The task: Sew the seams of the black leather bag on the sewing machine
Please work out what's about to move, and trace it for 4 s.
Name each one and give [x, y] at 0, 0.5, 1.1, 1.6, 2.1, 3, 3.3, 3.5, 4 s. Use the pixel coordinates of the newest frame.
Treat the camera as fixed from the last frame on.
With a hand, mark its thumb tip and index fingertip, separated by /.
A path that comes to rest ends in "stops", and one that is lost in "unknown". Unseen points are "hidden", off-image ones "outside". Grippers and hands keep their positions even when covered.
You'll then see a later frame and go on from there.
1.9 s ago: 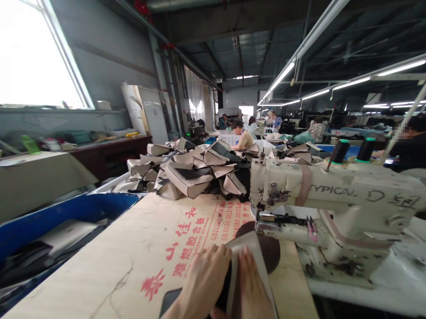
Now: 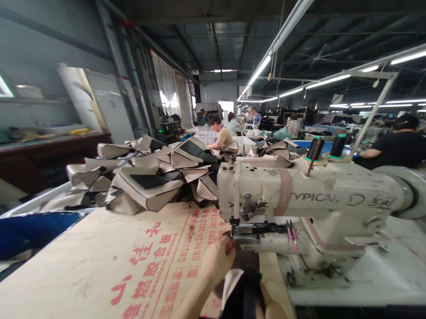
black and beige leather bag: [242, 296] [237, 286] [219, 317] [230, 303] [226, 298] [221, 308] [223, 312] [225, 313] [219, 317]
left hand: [230, 249]/[231, 250] [222, 266]/[224, 255] [203, 294]/[215, 288] [219, 287]/[230, 286] [225, 275]/[229, 279] [225, 264]/[224, 273] [215, 288]/[229, 269] [217, 282]/[230, 275] [221, 276]/[228, 270]

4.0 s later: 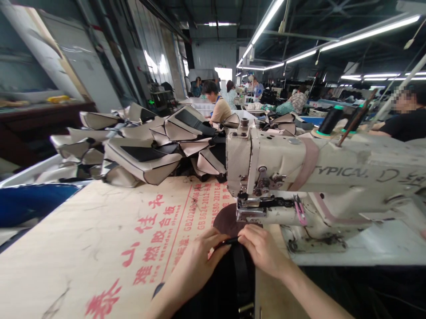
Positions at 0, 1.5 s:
black and beige leather bag: [226, 284] [200, 267]
left hand: [227, 247]/[233, 241] [178, 260]/[207, 229]
right hand: [240, 238]/[241, 245] [222, 241]/[217, 248]

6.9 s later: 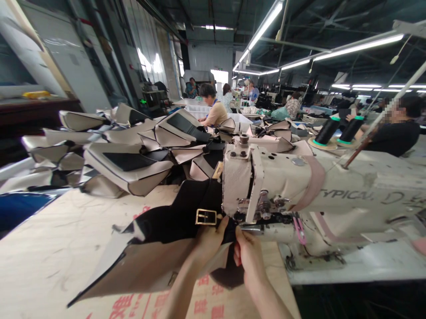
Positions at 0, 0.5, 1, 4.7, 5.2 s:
black and beige leather bag: [166, 244] [167, 243] [168, 246] [163, 242] [122, 257]
left hand: [225, 218]/[227, 222] [225, 218]/[227, 220] [226, 220]/[229, 223] [222, 235]/[218, 235] [169, 242]/[178, 220]
right hand: [239, 228]/[237, 249] [375, 259]/[379, 238] [366, 267]/[369, 248] unknown

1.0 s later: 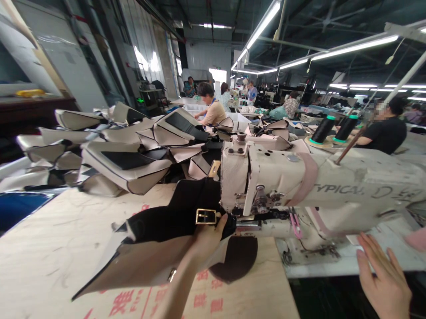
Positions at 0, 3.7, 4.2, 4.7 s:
black and beige leather bag: [166, 241] [162, 237] [121, 253] [132, 291]
left hand: [224, 217]/[226, 220] [219, 231]/[216, 231] [167, 238]/[177, 217] [172, 272]/[181, 254]

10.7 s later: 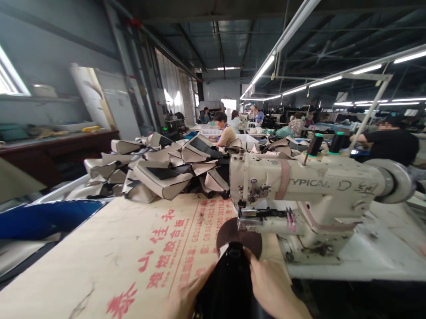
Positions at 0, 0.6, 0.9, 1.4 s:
black and beige leather bag: [228, 288] [228, 288] [228, 278] [233, 273]
left hand: [209, 295]/[214, 268] [223, 266]/[233, 260] [228, 274]/[236, 262] [237, 246]/[229, 261]
right hand: [261, 269]/[248, 250] [242, 266]/[234, 260] [243, 264]/[238, 265] [245, 263]/[242, 261]

